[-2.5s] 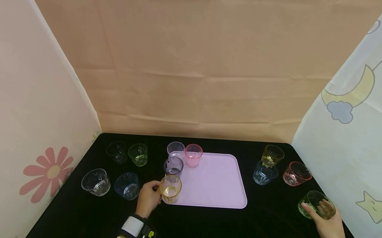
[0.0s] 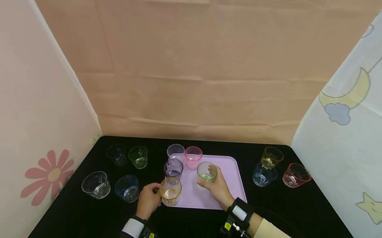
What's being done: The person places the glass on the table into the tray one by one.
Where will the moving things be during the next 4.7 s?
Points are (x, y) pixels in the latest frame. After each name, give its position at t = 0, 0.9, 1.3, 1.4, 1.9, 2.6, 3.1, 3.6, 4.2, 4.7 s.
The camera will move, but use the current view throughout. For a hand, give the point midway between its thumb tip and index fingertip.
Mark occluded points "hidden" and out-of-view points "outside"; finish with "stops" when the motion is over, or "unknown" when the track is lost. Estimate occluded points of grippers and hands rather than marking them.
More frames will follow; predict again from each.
green glass: (207, 174) (197, 173) (194, 174) stops
right hand: (206, 175) (197, 174) (195, 174) (194, 174) (194, 174) (198, 175) (210, 177) (252, 168) (280, 171) (275, 173)

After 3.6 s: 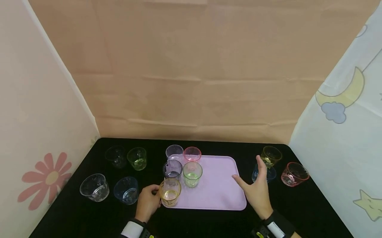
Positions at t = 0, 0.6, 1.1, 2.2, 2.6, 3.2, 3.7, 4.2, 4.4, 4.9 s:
blue glass: (264, 173) (264, 173) (264, 173) (264, 174) (264, 174) (259, 173) (237, 176) (216, 188) (210, 190) (204, 193)
right hand: (251, 167) (278, 170) (274, 172) (268, 173) (268, 173) (263, 171) (238, 176) (215, 188) (209, 191) (202, 194)

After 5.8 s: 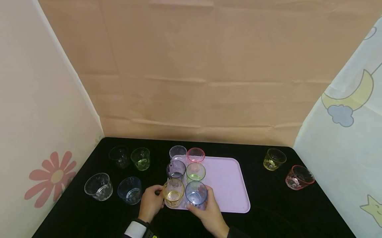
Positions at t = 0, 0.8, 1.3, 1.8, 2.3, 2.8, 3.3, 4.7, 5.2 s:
left hand: (166, 194) (167, 194) (166, 194) (166, 193) (166, 194) (167, 194) (166, 193) (163, 184) (140, 170)
right hand: (196, 196) (198, 198) (224, 194) (250, 193) (252, 209) (252, 213) stops

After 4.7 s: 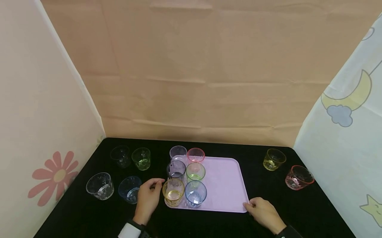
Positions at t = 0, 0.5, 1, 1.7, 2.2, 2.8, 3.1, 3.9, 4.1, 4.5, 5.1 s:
blue glass: (130, 190) (130, 190) (130, 190) (130, 190) (130, 190) (131, 188) (130, 188) (130, 188) (129, 189) (130, 188) (138, 192)
left hand: (163, 183) (141, 170) (129, 174) (128, 185) (130, 187) (135, 188) (135, 188) (133, 189) (131, 189) (133, 189) (143, 191)
right hand: (252, 213) (251, 213) (252, 213) (251, 213) (252, 214) (252, 214) (251, 213) (251, 213) (251, 213) (251, 212) (252, 196)

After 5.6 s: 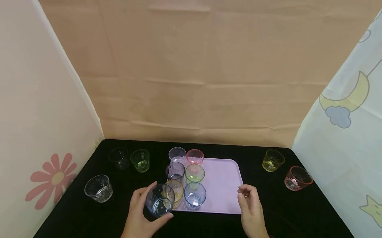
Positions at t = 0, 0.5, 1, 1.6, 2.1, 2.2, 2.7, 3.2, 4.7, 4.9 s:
blue glass: (160, 200) (194, 220) (203, 224) (202, 222) (202, 224) (201, 224) (209, 219) (218, 211) (219, 170) (216, 168)
left hand: (167, 200) (192, 217) (201, 228) (199, 223) (195, 226) (193, 226) (173, 221) (165, 209) stops
right hand: (243, 193) (222, 202) (216, 204) (208, 217) (207, 223) (207, 223) (214, 220) (222, 211) (223, 172) (220, 170)

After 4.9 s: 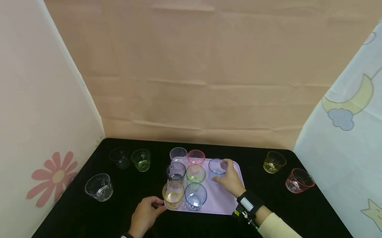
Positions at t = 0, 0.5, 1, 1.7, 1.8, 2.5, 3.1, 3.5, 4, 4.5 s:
blue glass: (217, 169) (215, 166) (214, 162) stops
left hand: (166, 211) (166, 211) (166, 210) (167, 210) (166, 210) (167, 210) (166, 210) (166, 210) (166, 209) (137, 186)
right hand: (221, 171) (219, 167) (218, 163) (219, 162) (220, 163) (236, 174) (251, 210) (251, 216) stops

